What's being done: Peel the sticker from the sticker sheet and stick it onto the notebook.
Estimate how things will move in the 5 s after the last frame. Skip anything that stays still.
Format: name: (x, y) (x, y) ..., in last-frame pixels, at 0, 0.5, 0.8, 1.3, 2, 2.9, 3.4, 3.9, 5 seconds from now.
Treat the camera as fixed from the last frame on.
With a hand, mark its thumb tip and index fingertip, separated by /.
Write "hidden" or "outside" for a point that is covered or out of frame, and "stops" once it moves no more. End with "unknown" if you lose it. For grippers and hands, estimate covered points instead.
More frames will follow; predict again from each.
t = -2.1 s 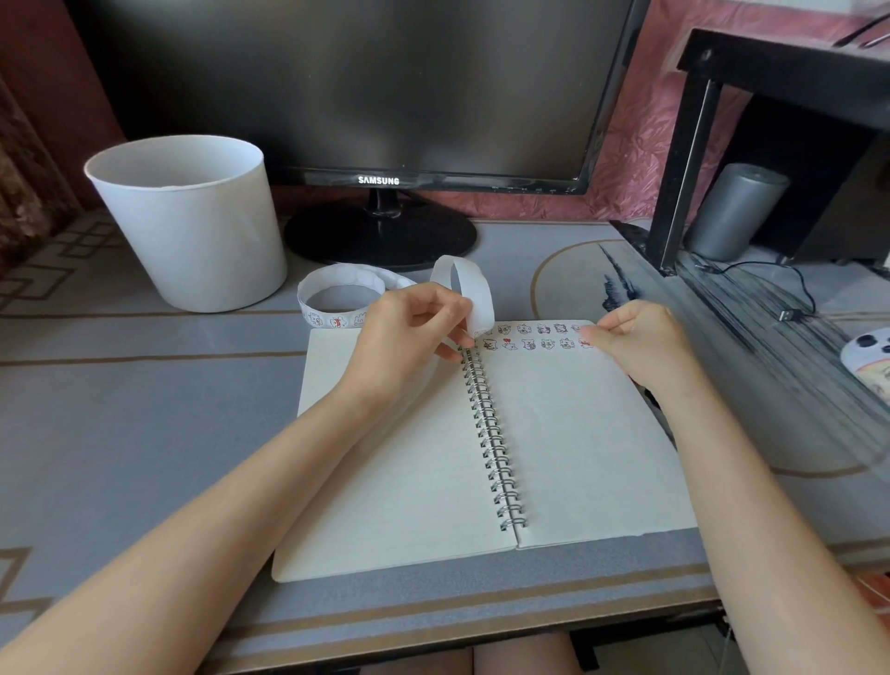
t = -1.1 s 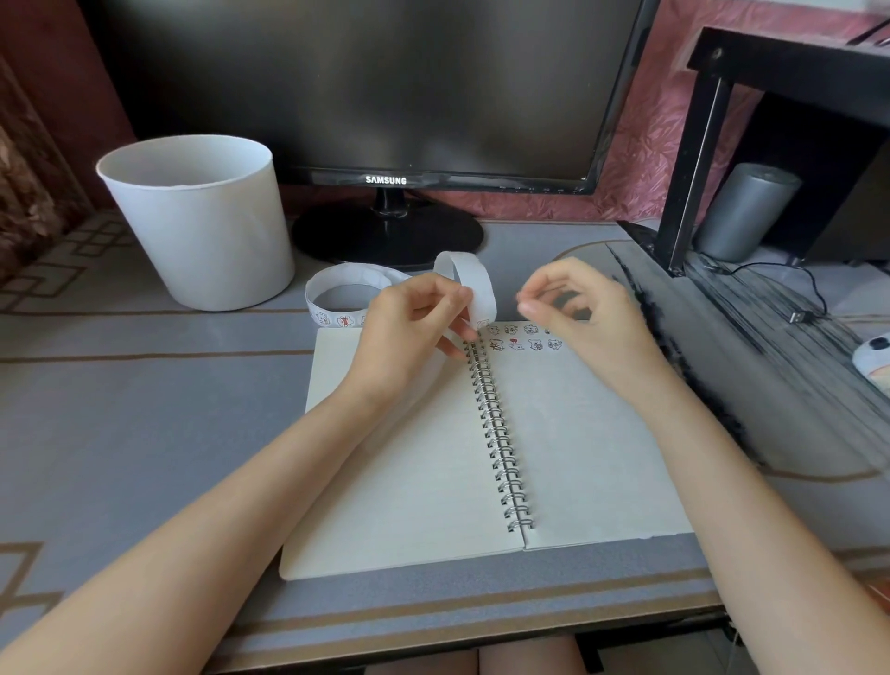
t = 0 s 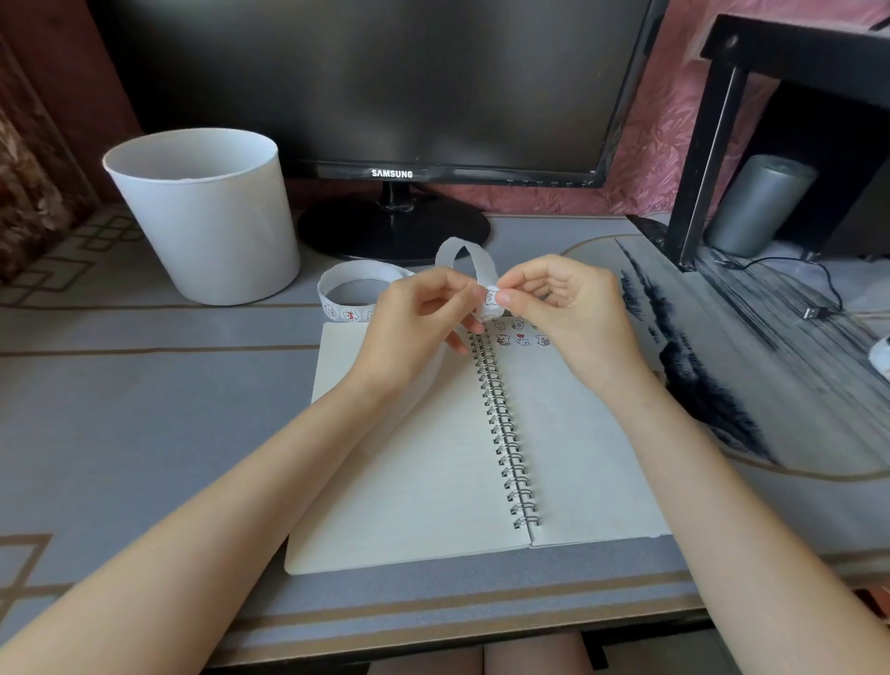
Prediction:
small round cartoon sticker: (491, 299) (493, 303) (491, 311) (493, 311) (512, 353) stops
right hand: (495, 296)/(497, 287) (495, 299)/(501, 290) (493, 306)/(495, 304) (499, 304)/(504, 300) (509, 340)/(511, 340) (506, 345)/(510, 345) (508, 344)/(511, 346) (514, 341)/(520, 329) (503, 311)/(508, 292)

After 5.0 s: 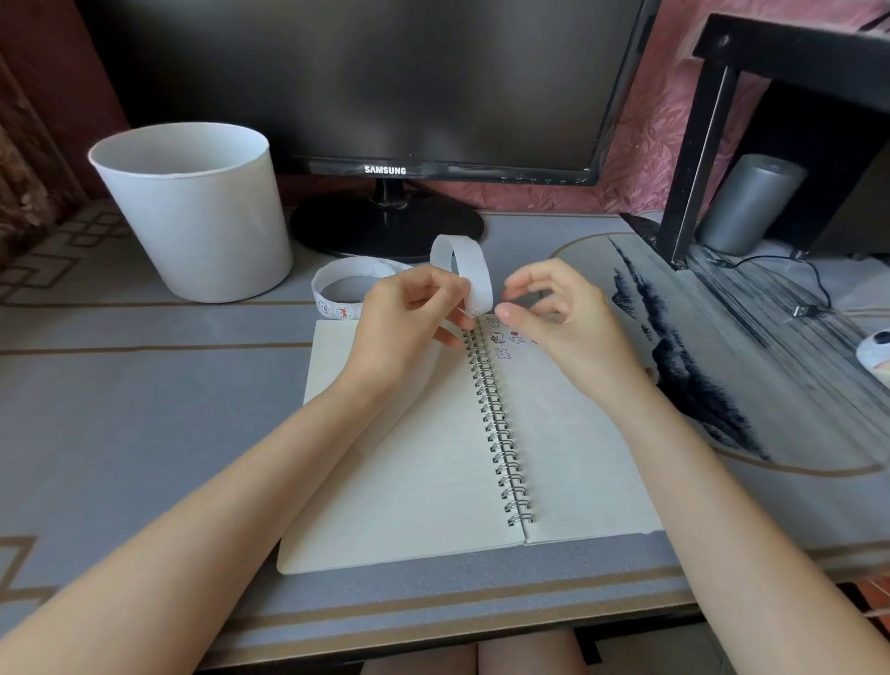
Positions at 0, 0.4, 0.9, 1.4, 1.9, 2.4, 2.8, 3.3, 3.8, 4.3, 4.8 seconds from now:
small round cartoon sticker: hidden (488, 300) (490, 309) (486, 313) (483, 312) (513, 323) (522, 346) stops
left hand: (461, 283)/(469, 302) (472, 285)/(482, 302) (476, 297)/(486, 305) (475, 294)/(483, 310) (465, 287)/(472, 311) stops
right hand: (496, 308)/(502, 290) (492, 296)/(504, 288) (493, 299)/(493, 290) (490, 305)/(489, 300) (491, 312)/(493, 307) (514, 317)/(518, 315) (519, 335)/(523, 338) (521, 340)/(524, 342) (520, 344)/(522, 344) (518, 343)/(523, 343) (518, 343)/(535, 325)

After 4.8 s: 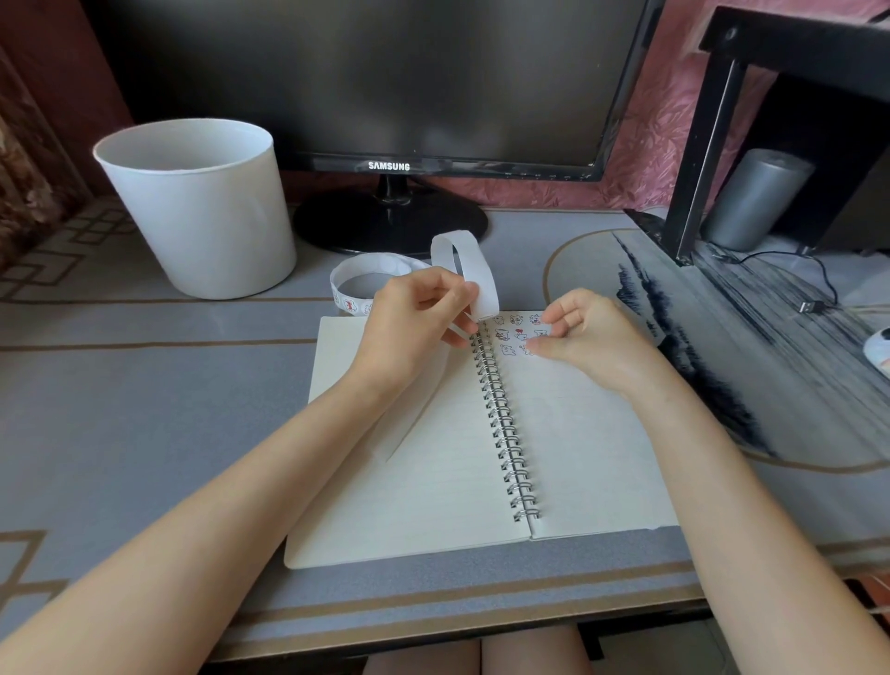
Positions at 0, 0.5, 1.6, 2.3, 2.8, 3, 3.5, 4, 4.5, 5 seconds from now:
small round cartoon sticker: hidden hidden (491, 309) (496, 305) (495, 313) (493, 313) (540, 327) (548, 345) stops
left hand: (468, 285)/(468, 309) (467, 285)/(469, 309) (472, 269)/(481, 293) (484, 291)/(496, 301) (479, 292)/(484, 310) (475, 288)/(481, 306) stops
right hand: (522, 340)/(540, 322) (520, 333)/(538, 325) (500, 302)/(510, 285) (500, 300)/(501, 291) (496, 309)/(502, 306) (498, 313)/(502, 308) (545, 324)/(544, 325) (547, 340)/(548, 338) stops

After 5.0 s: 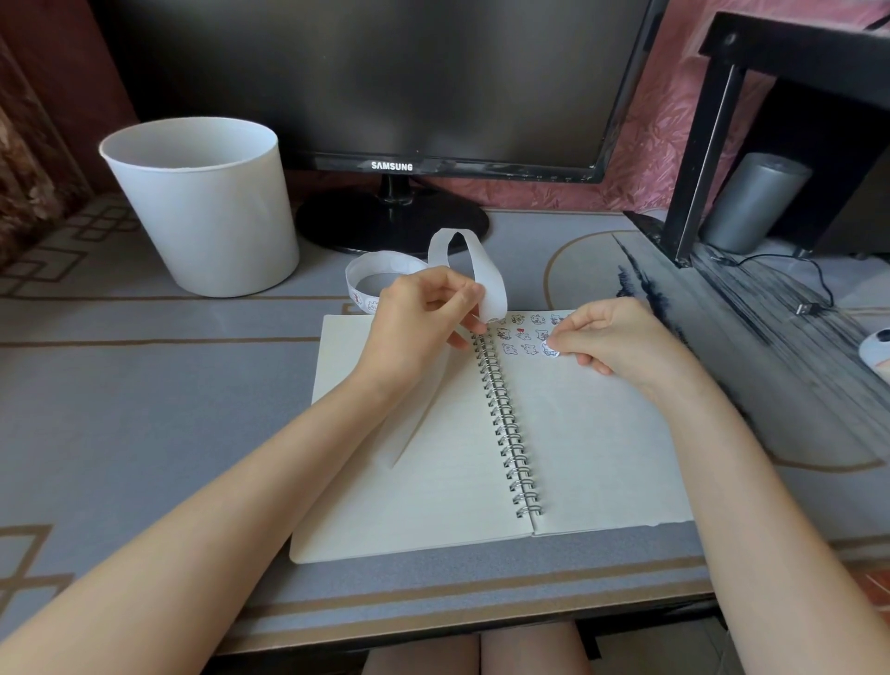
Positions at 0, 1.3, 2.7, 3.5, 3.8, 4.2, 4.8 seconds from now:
small round cartoon sticker: hidden hidden (502, 310) (507, 305) (509, 308) (513, 308) (572, 345)
left hand: (474, 287)/(478, 306) (477, 289)/(481, 309) (482, 268)/(490, 295) (497, 296)/(504, 303) (497, 296)/(505, 307) (477, 286)/(484, 304) (479, 289)/(485, 309)
right hand: (546, 342)/(550, 341) (548, 331)/(558, 330) (511, 307)/(529, 285) (508, 305)/(514, 291) (510, 307)/(516, 299) (522, 312)/(528, 307) (571, 333)/(572, 333)

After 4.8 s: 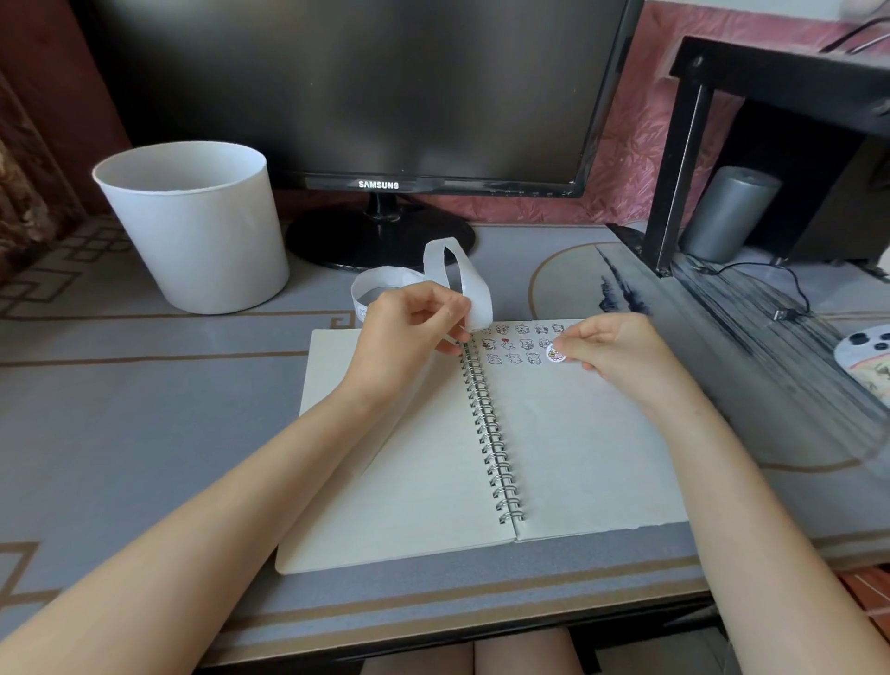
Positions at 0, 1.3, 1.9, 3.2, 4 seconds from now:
long white sticker strip: (474, 290) (476, 289) (474, 290) (475, 287) (497, 286)
left hand: (462, 301)/(468, 320) (464, 301)/(470, 318) (463, 299)/(468, 316) (463, 298)/(470, 317) (484, 307)/(489, 320)
right hand: (554, 342)/(554, 342) (550, 346)/(551, 345) (546, 348)/(550, 346) (555, 353)/(559, 338) (506, 316)/(515, 304)

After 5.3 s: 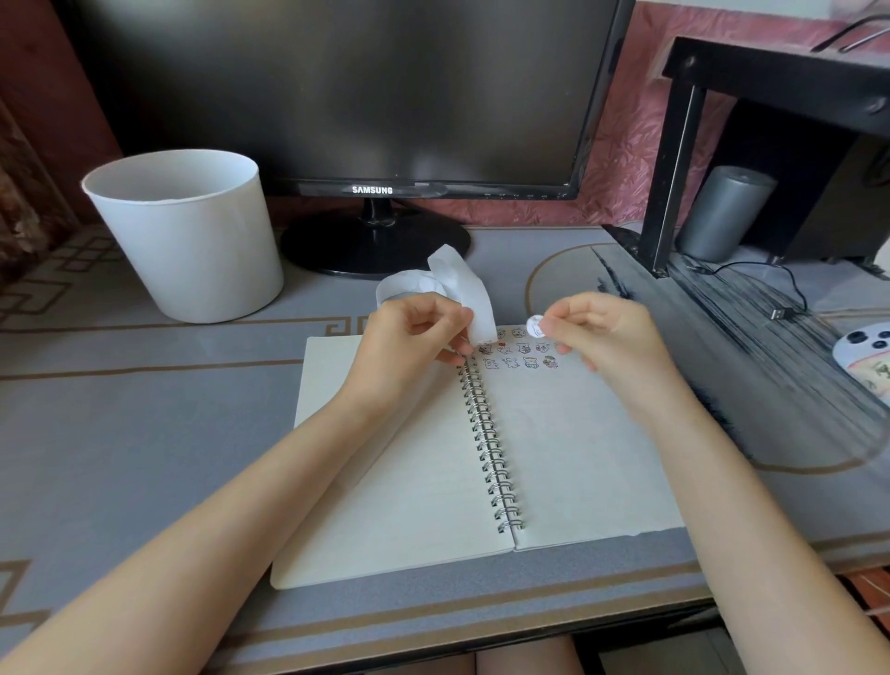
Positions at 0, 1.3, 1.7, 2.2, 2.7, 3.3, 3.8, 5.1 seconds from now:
small round cartoon sticker: (537, 326) (569, 360) (571, 362) (570, 362) (570, 362) (570, 362) hidden hidden
left hand: (463, 313)/(471, 334) (463, 313)/(471, 334) (465, 313)/(471, 334) (464, 312)/(471, 333) (466, 311)/(474, 334) (463, 311)/(471, 333) (472, 307)/(476, 329) (488, 331)/(496, 331)
right hand: (542, 324)/(546, 322) (569, 357)/(570, 353) (569, 358)/(568, 352) (579, 352)/(582, 343) (572, 345)/(578, 341) (576, 355)/(577, 342) (506, 338)/(514, 323) (500, 335)/(505, 328)

